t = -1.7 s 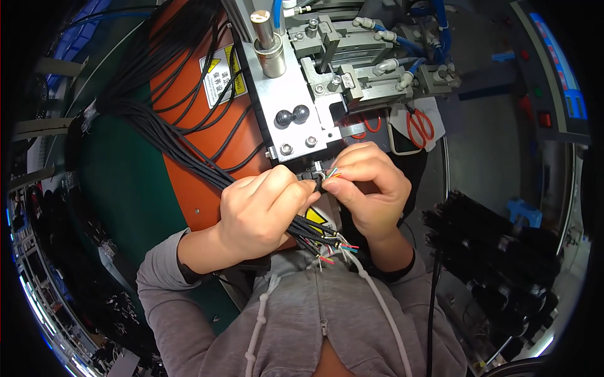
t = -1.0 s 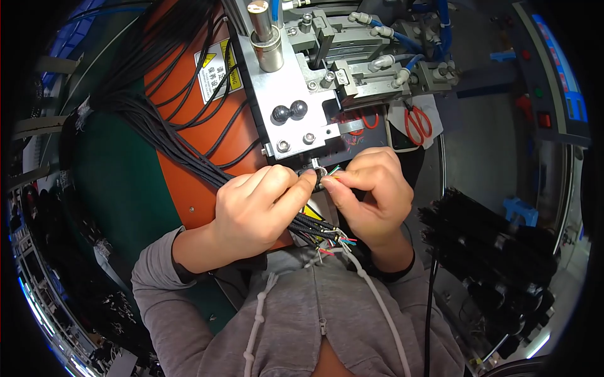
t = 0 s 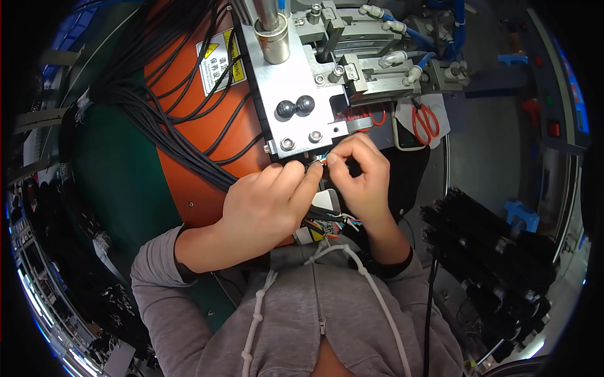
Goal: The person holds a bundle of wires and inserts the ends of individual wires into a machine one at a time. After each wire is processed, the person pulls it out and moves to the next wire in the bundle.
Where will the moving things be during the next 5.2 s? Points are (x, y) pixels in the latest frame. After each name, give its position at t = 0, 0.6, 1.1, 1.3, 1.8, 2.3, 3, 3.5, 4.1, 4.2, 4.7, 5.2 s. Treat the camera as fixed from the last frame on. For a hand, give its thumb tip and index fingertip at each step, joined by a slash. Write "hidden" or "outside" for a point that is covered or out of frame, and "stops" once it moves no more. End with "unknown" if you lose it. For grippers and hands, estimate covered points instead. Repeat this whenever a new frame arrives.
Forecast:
bundle of black cables: (179, 149) (178, 146) (174, 139) (174, 139) (173, 139) (177, 142) (180, 150) (179, 142) (182, 150) (181, 150) (174, 142) (161, 135)
left hand: (296, 191)/(313, 165) (286, 186)/(289, 175) (307, 189)/(308, 172) (308, 200)/(313, 180) (307, 196)/(306, 184) (297, 199)/(316, 175) (295, 191)/(314, 165) (292, 196)/(318, 164) (293, 189)/(317, 166) (294, 189)/(319, 165) (294, 184)/(304, 167) (274, 182)/(273, 167)
right hand: (330, 155)/(336, 158) (322, 153)/(328, 148) (328, 198)/(337, 183) (324, 198)/(335, 181) (323, 185)/(338, 167) (337, 177)/(343, 173) (333, 158)/(339, 157) (336, 169)/(341, 163) (332, 163)/(336, 162) (333, 158)/(338, 160) (326, 150)/(331, 153) (340, 150)/(341, 146)

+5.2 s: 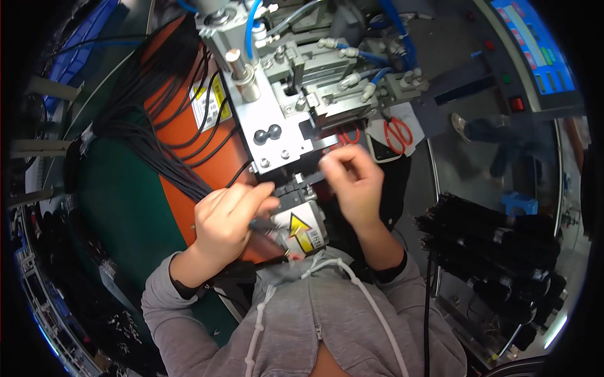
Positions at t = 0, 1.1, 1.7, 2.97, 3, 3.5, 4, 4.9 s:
bundle of black cables: (165, 166) (136, 164) (172, 178) (182, 183) (182, 183) (176, 176) (167, 170) (174, 173)
left hand: (263, 201)/(260, 188) (248, 215)/(245, 204) (293, 204)/(288, 192) (285, 206)/(290, 185) (285, 206)/(290, 185) (283, 197)/(288, 181) (281, 201)/(283, 188) (288, 204)/(290, 192)
right hand: (316, 168)/(317, 164) (283, 209)/(285, 198) (302, 194)/(309, 181) (313, 179)/(317, 180) (313, 179)/(316, 180) (308, 173)/(314, 174) (304, 213)/(306, 203) (307, 187)/(318, 185)

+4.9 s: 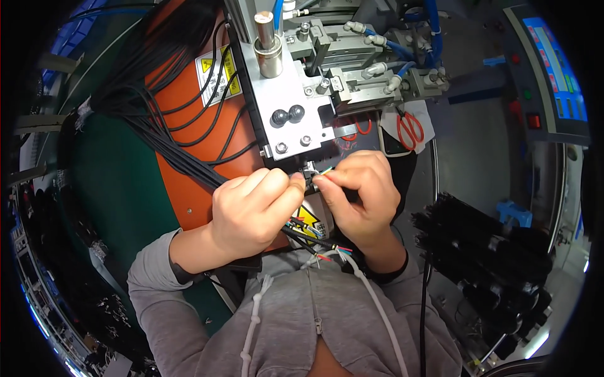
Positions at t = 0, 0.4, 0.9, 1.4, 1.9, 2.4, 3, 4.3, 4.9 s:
bundle of black cables: (172, 152) (176, 157) (180, 163) (180, 161) (161, 149) (168, 137) (161, 130) (163, 126) (134, 125)
left hand: (296, 193)/(300, 181) (293, 202)/(315, 178) (295, 209)/(312, 181) (292, 195)/(303, 169) (295, 195)/(303, 180) (297, 182)/(304, 165) (294, 182)/(302, 168) (292, 185)/(287, 181) (268, 192)/(283, 175)
right hand: (319, 177)/(331, 176) (327, 174)/(335, 174) (327, 168)/(331, 166) (322, 164)/(326, 165) (323, 165)/(327, 163) (321, 155)/(326, 152) (322, 154)/(327, 155) (337, 148)/(340, 148) (290, 211)/(283, 197)

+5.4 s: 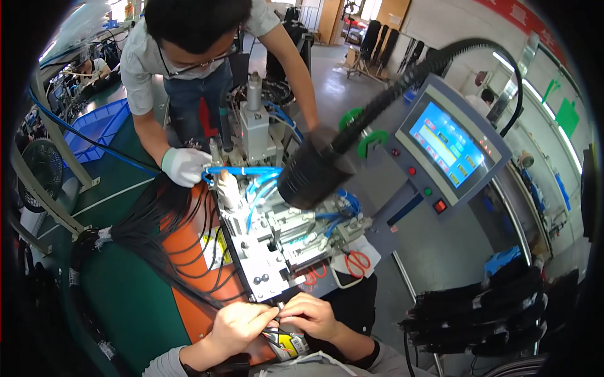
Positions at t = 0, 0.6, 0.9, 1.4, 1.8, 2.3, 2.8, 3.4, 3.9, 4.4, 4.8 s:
bundle of black cables: (162, 266) (194, 282) (193, 285) (194, 286) (193, 289) (194, 291) (190, 286) (186, 281) (191, 283) (195, 286) (193, 290)
left hand: (267, 323)/(276, 310) (277, 313)/(275, 305) (275, 314)/(271, 310) (275, 314)/(273, 310) (276, 319)/(281, 306) (273, 313)/(279, 300) (264, 316)/(268, 306) (260, 315)/(262, 302) (274, 316)/(271, 304) (269, 313)/(273, 300) (271, 320)/(283, 304)
right hand: (284, 319)/(283, 313) (281, 308)/(286, 299) (282, 307)/(290, 303) (290, 303)/(295, 301) (294, 300)/(297, 299) (291, 296)/(294, 296) (287, 294)/(290, 294) (274, 325)/(271, 315) (278, 312)/(284, 300) (288, 302)/(294, 299) (292, 300)/(296, 299)

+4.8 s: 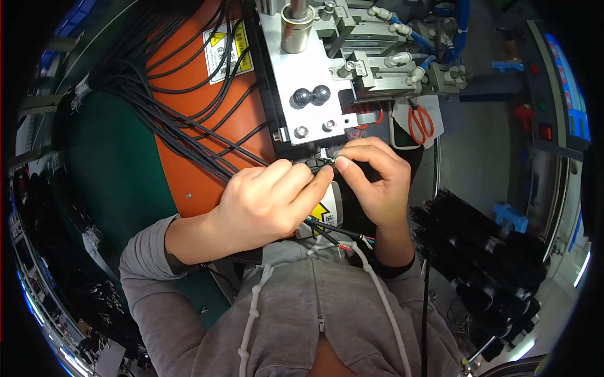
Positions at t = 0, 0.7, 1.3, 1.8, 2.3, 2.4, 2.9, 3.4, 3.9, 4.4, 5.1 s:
bundle of black cables: (176, 136) (176, 131) (159, 126) (139, 117) (127, 111) (127, 113) (129, 111) (135, 110) (135, 116) (148, 120) (173, 132)
left hand: (297, 189)/(324, 166) (299, 178)/(311, 159) (278, 180)/(282, 164) (275, 175)/(286, 156) (292, 170)/(307, 147) (294, 170)/(307, 145) (321, 204)/(345, 182) (322, 183)/(318, 172) (326, 189)/(314, 184) (306, 179)/(302, 178) (304, 188)/(320, 166)
right hand: (337, 160)/(343, 160) (330, 153)/(335, 154) (332, 149)/(338, 147) (289, 198)/(281, 188) (321, 181)/(332, 171) (316, 178)/(328, 169) (344, 193)/(358, 190) (342, 175)/(351, 164) (341, 177)/(338, 166) (323, 165)/(333, 155) (341, 155)/(348, 159)

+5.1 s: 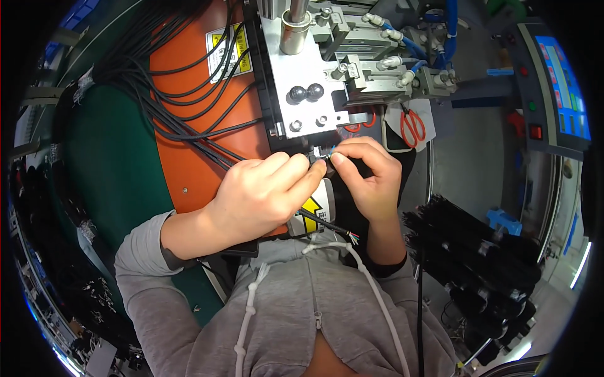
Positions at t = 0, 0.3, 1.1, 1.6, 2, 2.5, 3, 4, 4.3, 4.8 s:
bundle of black cables: (174, 127) (173, 133) (164, 125) (160, 129) (154, 120) (135, 129) (169, 124) (186, 140) (185, 139) (176, 127)
left hand: (297, 185)/(313, 163) (288, 180)/(302, 154) (278, 174)/(287, 159) (271, 175)/(281, 151) (302, 186)/(326, 166) (301, 197)/(310, 180) (294, 175)/(301, 161) (297, 181)/(304, 166) (297, 179)/(315, 157) (291, 174)/(309, 152)
right hand: (334, 154)/(340, 158) (326, 153)/(330, 153) (324, 145)/(327, 143) (294, 205)/(276, 190) (330, 192)/(337, 183) (317, 191)/(333, 179) (321, 162)/(333, 160) (330, 165)/(334, 164) (329, 154)/(333, 155) (323, 153)/(327, 153)

